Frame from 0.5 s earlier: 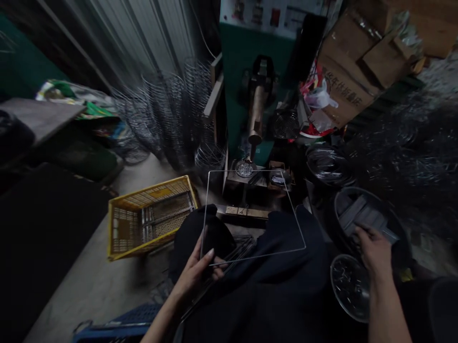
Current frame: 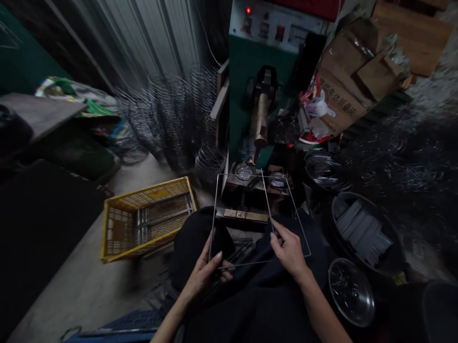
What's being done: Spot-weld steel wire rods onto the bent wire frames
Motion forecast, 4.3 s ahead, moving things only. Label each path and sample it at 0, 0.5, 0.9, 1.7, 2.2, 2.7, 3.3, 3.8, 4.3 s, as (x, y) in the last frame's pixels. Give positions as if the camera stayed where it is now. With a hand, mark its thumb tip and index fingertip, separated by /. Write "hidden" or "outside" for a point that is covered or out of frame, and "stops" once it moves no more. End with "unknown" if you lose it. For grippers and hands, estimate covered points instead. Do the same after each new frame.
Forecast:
rectangular bent wire frame: (258, 216) (262, 221) (262, 220) (254, 215) (256, 216) (260, 214) (259, 212) (259, 208) (255, 179)
straight steel rod: (267, 200) (267, 204) (275, 207) (255, 210) (257, 212) (260, 212) (259, 210) (259, 208) (255, 178)
left hand: (224, 253)/(210, 236) (226, 254)/(215, 237) (231, 253)/(218, 237) (217, 256)/(206, 236) (215, 258)/(204, 238) (216, 259)/(206, 236) (219, 257)/(205, 233) (223, 258)/(208, 232) (221, 212)/(210, 195)
right hand: (274, 234)/(269, 219) (273, 234)/(269, 220) (278, 230)/(274, 217) (260, 262)/(255, 232) (265, 270)/(257, 240) (270, 269)/(259, 240) (269, 264)/(260, 237) (267, 264)/(260, 237) (262, 217)/(258, 196)

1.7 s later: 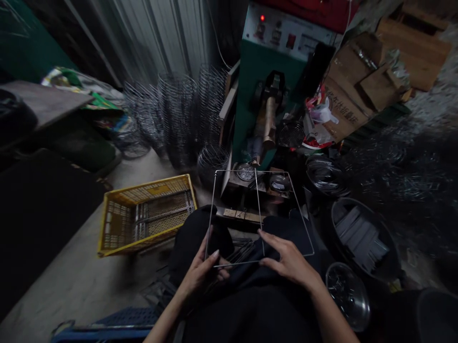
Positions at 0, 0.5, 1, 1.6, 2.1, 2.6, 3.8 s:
rectangular bent wire frame: (258, 214) (260, 215) (264, 214) (263, 211) (264, 208) (260, 179) (252, 143)
straight steel rod: (259, 210) (261, 212) (264, 212) (264, 209) (264, 208) (260, 178) (252, 139)
left hand: (221, 252)/(209, 233) (220, 255)/(207, 235) (221, 255)/(209, 233) (224, 253)/(209, 230) (227, 254)/(212, 229) (227, 210)/(215, 193) (226, 160)/(216, 151)
right hand: (263, 261)/(259, 231) (267, 269)/(260, 239) (272, 268)/(263, 239) (272, 263)/(264, 236) (270, 262)/(264, 236) (266, 217)/(262, 196) (263, 164)/(263, 154)

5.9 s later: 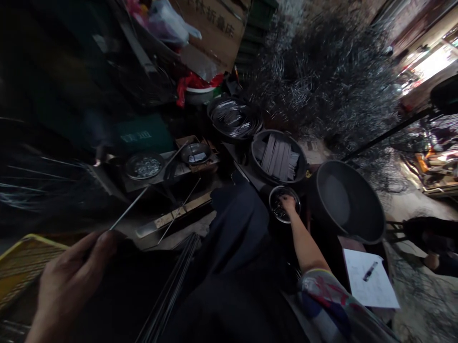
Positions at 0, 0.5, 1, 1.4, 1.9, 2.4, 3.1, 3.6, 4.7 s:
rectangular bent wire frame: (161, 195) (164, 199) (151, 207) (142, 196) (155, 191) (122, 188) (110, 180) (105, 182) (99, 185)
straight steel rod: hidden hidden hidden hidden hidden (107, 194) (88, 185) (79, 189) (74, 191)
left hand: (111, 239)/(123, 233) (127, 236)/(131, 236) (123, 226)/(124, 240) (104, 226)/(114, 237) (121, 216)/(125, 225) (81, 248)/(99, 252) (75, 240)/(94, 245) (70, 234)/(86, 244) (53, 231)/(71, 243)
right hand: (280, 198)/(280, 197) (285, 199)/(281, 198) (279, 197)/(279, 193) (252, 194)/(252, 187) (238, 200)/(239, 200) (112, 194)/(125, 199) (95, 188)/(111, 190) (87, 181)/(105, 184) (84, 177)/(102, 178)

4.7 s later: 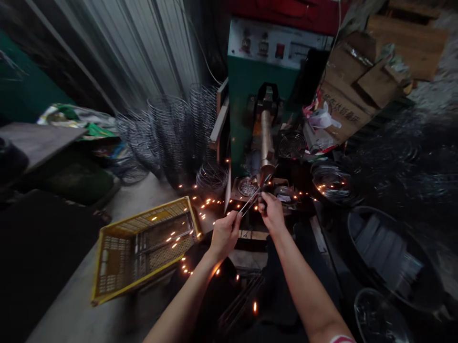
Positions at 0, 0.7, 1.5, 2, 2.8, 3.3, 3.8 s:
rectangular bent wire frame: (254, 198) (259, 194) (169, 224) (125, 261) (164, 248) stops
rectangular bent wire frame: hidden hidden hidden hidden (216, 319) (258, 230) hidden
straight steel rod: (254, 199) (259, 196) (162, 231) hidden hidden hidden hidden
left hand: (240, 216)/(239, 227) (243, 203)/(239, 213) (139, 251)/(146, 248) (129, 264)/(122, 269) (194, 329)/(186, 342) (249, 236)/(247, 239) unknown
right hand: (261, 194)/(262, 197) (267, 187)/(268, 191) (250, 275)/(251, 279) (284, 274)/(286, 271) (368, 268)/(369, 266) (371, 256)/(380, 261) (366, 252)/(370, 258)

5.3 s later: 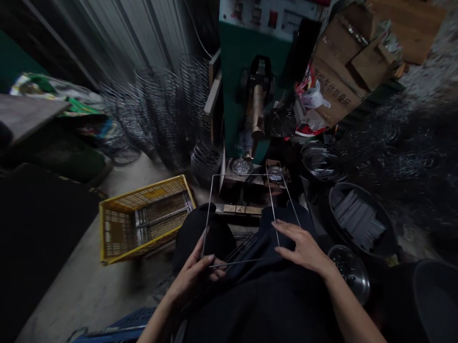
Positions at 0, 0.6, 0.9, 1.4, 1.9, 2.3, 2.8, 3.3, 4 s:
rectangular bent wire frame: (252, 217) (257, 218) (258, 215) (254, 210) (258, 207) (258, 204) (258, 204) (259, 185) (244, 135)
straight steel rod: (273, 207) (261, 210) (245, 208) (254, 205) (259, 204) (258, 202) (260, 201) (260, 185) (243, 133)
left hand: (216, 255)/(205, 234) (220, 254)/(210, 233) (222, 254)/(212, 232) (216, 254)/(204, 231) (216, 256)/(203, 231) (218, 252)/(204, 227) (223, 257)/(208, 227) (224, 224)/(213, 200) (220, 160)/(209, 146)
right hand: (278, 250)/(272, 225) (263, 251)/(257, 228) (251, 259)/(243, 232) (261, 260)/(252, 232) (269, 261)/(258, 232) (268, 257)/(259, 228) (269, 256)/(261, 228) (265, 224)/(259, 203) (257, 160)/(257, 146)

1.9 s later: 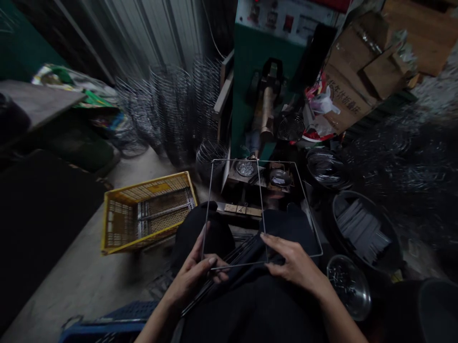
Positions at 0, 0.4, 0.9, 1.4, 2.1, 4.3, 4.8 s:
rectangular bent wire frame: (261, 209) (262, 206) (262, 205) (264, 187) (251, 135) (275, 188) (265, 194)
straight steel rod: (262, 206) (262, 204) (264, 203) (264, 187) (251, 133) (276, 190) hidden
left hand: (216, 255)/(204, 229) (219, 251)/(205, 225) (224, 257)/(209, 225) (226, 223)/(217, 199) (226, 159)/(216, 145) (258, 194)/(253, 201) (253, 195)/(250, 198)
right hand: (269, 265)/(260, 234) (268, 261)/(261, 231) (270, 260)/(263, 231) (267, 227)/(262, 205) (262, 161)/(263, 148) unknown

